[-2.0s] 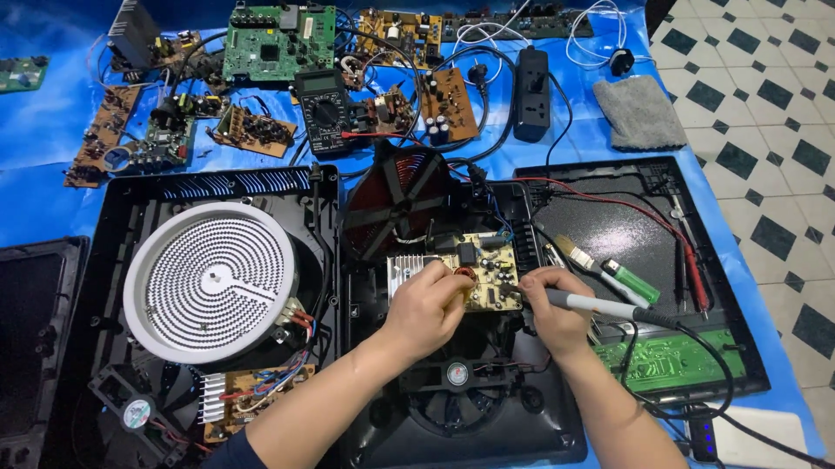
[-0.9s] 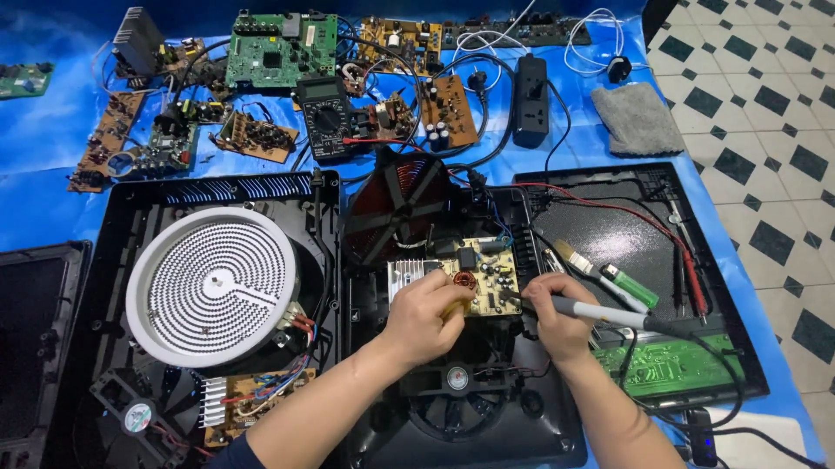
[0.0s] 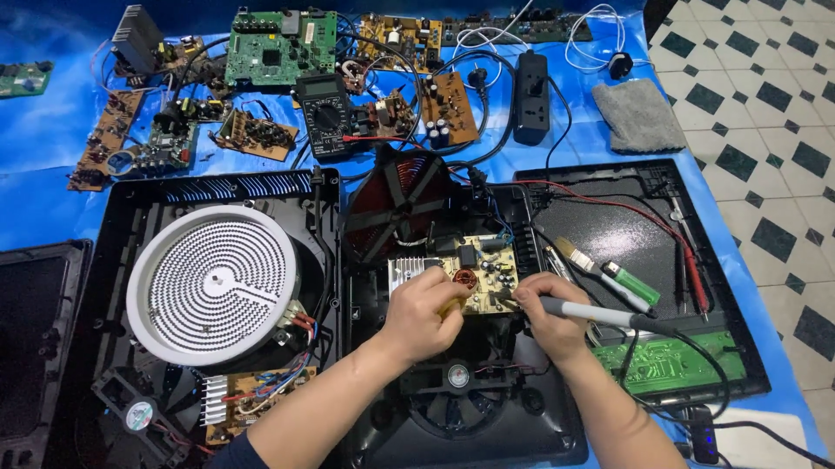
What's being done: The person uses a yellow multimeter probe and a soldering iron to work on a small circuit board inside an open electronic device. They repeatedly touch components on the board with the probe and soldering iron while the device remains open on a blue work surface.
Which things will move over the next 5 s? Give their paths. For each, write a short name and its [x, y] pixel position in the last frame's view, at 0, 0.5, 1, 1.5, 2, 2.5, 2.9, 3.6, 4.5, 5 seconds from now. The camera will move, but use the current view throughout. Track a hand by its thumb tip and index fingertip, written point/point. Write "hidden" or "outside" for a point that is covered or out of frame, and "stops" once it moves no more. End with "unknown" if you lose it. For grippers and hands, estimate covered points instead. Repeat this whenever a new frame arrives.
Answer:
grey and white soldering iron: [590, 311] [584, 313] [586, 313] [593, 308] [595, 310] [595, 312] [593, 309] [608, 313] [607, 313] [622, 304]
yellow solder wire spool: [449, 307] [451, 308] [452, 311] [452, 309] hidden hidden hidden hidden hidden [448, 280]
left hand: [451, 303]/[466, 301] [453, 307]/[466, 302] [455, 309]/[468, 305] [454, 304]/[470, 301] [455, 306]/[471, 303] [456, 310]/[471, 306] [457, 314]/[473, 310] [458, 311]/[473, 307] [465, 307]/[478, 303] [445, 276]/[453, 263]
right hand: [517, 282]/[522, 302] [513, 286]/[518, 306] [513, 290]/[520, 312] [524, 276]/[527, 299] [526, 277]/[528, 301] [525, 279]/[528, 304] [522, 282]/[527, 307] [540, 280]/[540, 305] [543, 277]/[540, 301] [555, 267]/[546, 266]

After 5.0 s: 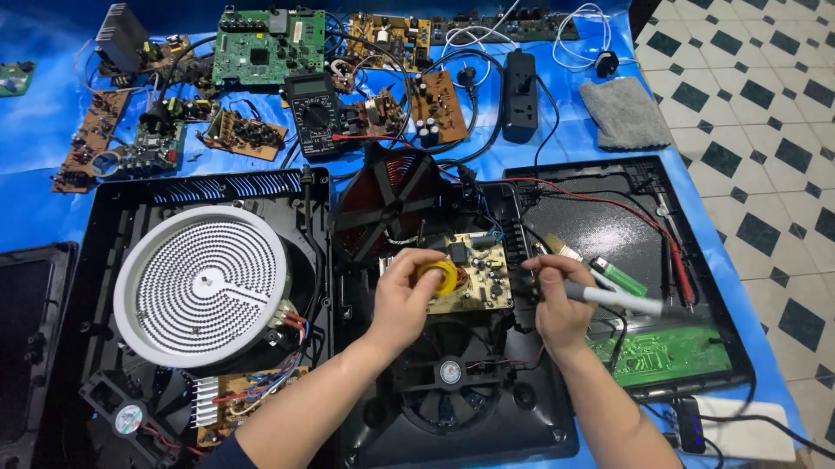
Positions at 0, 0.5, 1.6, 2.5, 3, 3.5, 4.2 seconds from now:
grey and white soldering iron: [611, 298] [590, 303] [606, 312] [637, 285] [617, 298] [608, 306] [607, 304]
yellow solder wire spool: [440, 278] [462, 302] [474, 321] [450, 294] hidden hidden hidden
left hand: [436, 273]/[445, 260] [465, 297]/[469, 280] [476, 312]/[483, 296] [449, 286]/[457, 272] [475, 286]/[486, 282] [473, 287]/[483, 283] [470, 281]/[479, 276]
right hand: [545, 263]/[537, 262] [510, 290]/[515, 278] [523, 294]/[526, 298] [566, 265]/[566, 278] [569, 262]/[550, 283] [556, 268]/[539, 291] [554, 266]/[541, 287]

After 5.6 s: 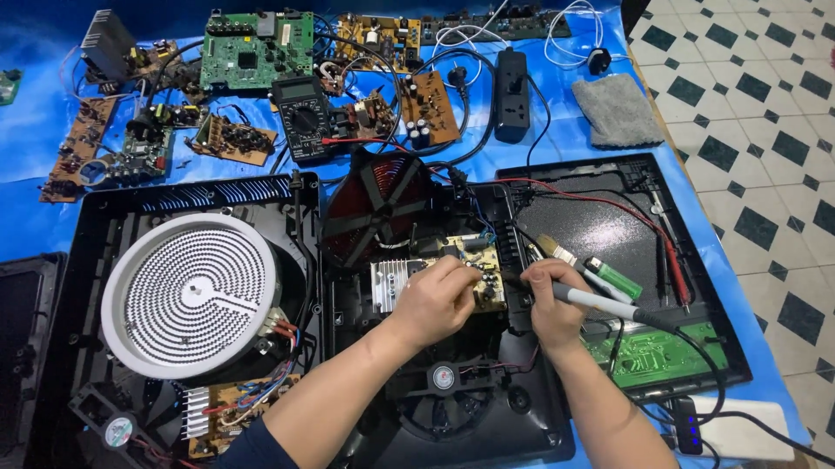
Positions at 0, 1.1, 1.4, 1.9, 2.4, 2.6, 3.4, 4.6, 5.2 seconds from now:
right hand: [534, 260]/[529, 280] [535, 259]/[528, 280] [539, 262]/[532, 284] [534, 262]/[528, 283] [532, 261]/[526, 281] [531, 261]/[525, 281] [552, 260]/[540, 282] [544, 268]/[535, 295] [542, 267]/[533, 293]

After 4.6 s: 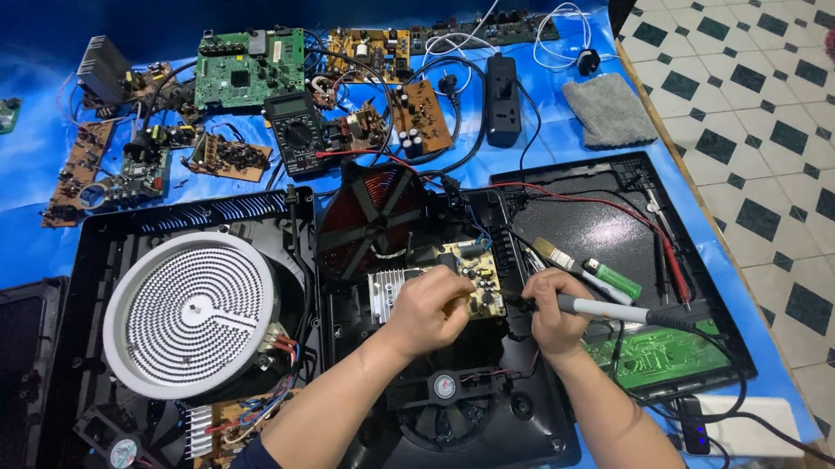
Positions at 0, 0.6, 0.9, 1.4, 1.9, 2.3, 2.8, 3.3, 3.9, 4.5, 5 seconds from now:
yellow solder wire spool: hidden hidden hidden hidden hidden hidden [438, 278] [473, 300] [466, 290] [449, 268] [487, 313]
left hand: [464, 296]/[474, 291] [463, 298]/[474, 294] [466, 299]/[477, 295] [453, 291]/[464, 287] [454, 293]/[466, 288] [453, 288]/[463, 285] [436, 271]/[451, 264] [478, 299]/[482, 287] [469, 285]/[472, 267] [451, 267]/[452, 250] [493, 309]/[497, 294]
right hand: [539, 271]/[532, 299] [537, 270]/[530, 297] [529, 270]/[524, 296] [540, 272]/[528, 297] [537, 270]/[526, 296] [524, 273]/[518, 292] [547, 270]/[532, 277] [513, 289]/[515, 279] [536, 275]/[533, 287] [525, 273]/[525, 268] [498, 298]/[502, 293]

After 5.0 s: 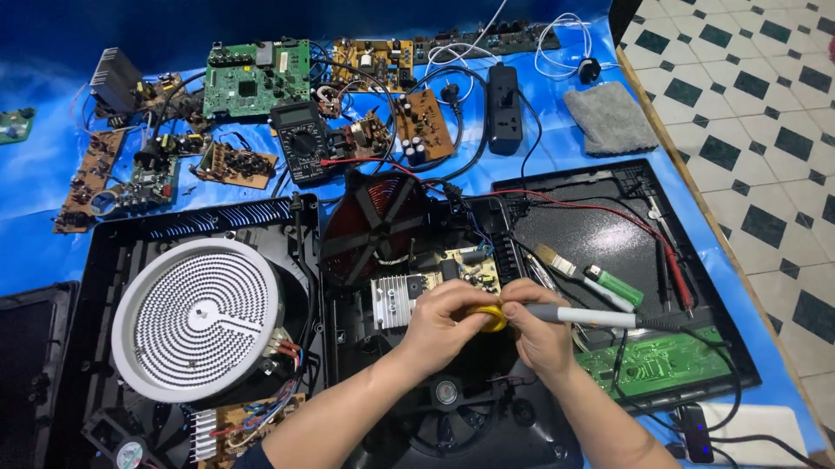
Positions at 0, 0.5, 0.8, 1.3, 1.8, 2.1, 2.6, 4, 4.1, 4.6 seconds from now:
grey and white soldering iron: [586, 317] [599, 313] [601, 310] [641, 307] [528, 229] [502, 247] [503, 257] [502, 257] [505, 257] [503, 236]
yellow solder wire spool: [488, 318] [482, 310] [477, 308] [425, 304] [391, 275] [389, 280] [391, 284] stops
left hand: [494, 314]/[497, 299] [484, 305]/[484, 288] [479, 301]/[480, 283] [425, 300]/[429, 283] [396, 272]/[403, 261] [400, 274]/[404, 264] [398, 278]/[403, 268] [399, 279]/[406, 271] stops
right hand: [499, 304]/[503, 298] [518, 292]/[521, 300] [522, 290]/[527, 299] [564, 274]/[564, 291] [463, 247]/[474, 239] [453, 246]/[462, 251] [449, 253]/[458, 260] [446, 257]/[456, 265] [449, 257]/[458, 265] [450, 248]/[458, 254]

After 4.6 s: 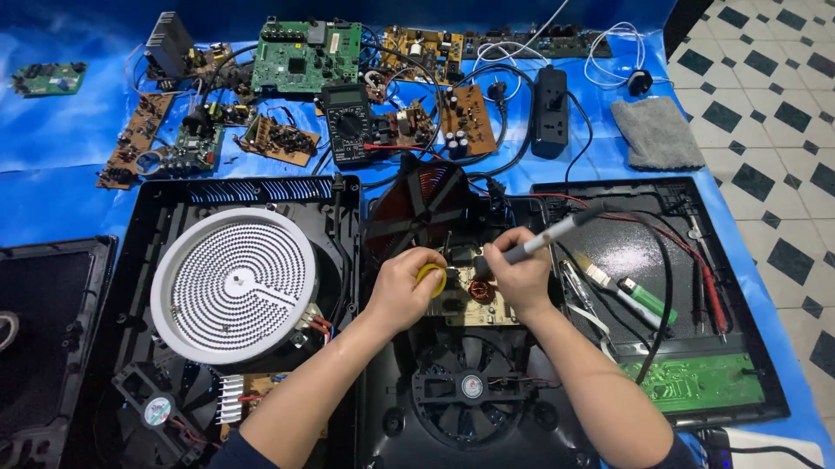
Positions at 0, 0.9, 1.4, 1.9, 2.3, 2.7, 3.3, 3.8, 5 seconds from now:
grey and white soldering iron: [543, 238] [513, 263] [522, 260] [524, 254] [525, 255] [532, 226] [530, 243] [540, 227] [561, 234]
yellow solder wire spool: [432, 279] [435, 269] [437, 270] [436, 271] [437, 272] [436, 271] [433, 273] [415, 254] [431, 254]
left hand: [436, 272]/[445, 265] [441, 264]/[449, 257] [442, 264]/[449, 257] [442, 264]/[450, 258] [442, 266]/[450, 259] [442, 269]/[452, 263] [438, 267]/[448, 263] [416, 246]/[422, 240] [431, 249]/[435, 231]
right hand: [487, 245]/[494, 252] [472, 247]/[480, 266] [476, 245]/[483, 263] [477, 244]/[484, 262] [477, 245]/[484, 264] [485, 233]/[489, 251] [479, 236]/[485, 251] [478, 236]/[477, 227] [491, 233]/[494, 243]

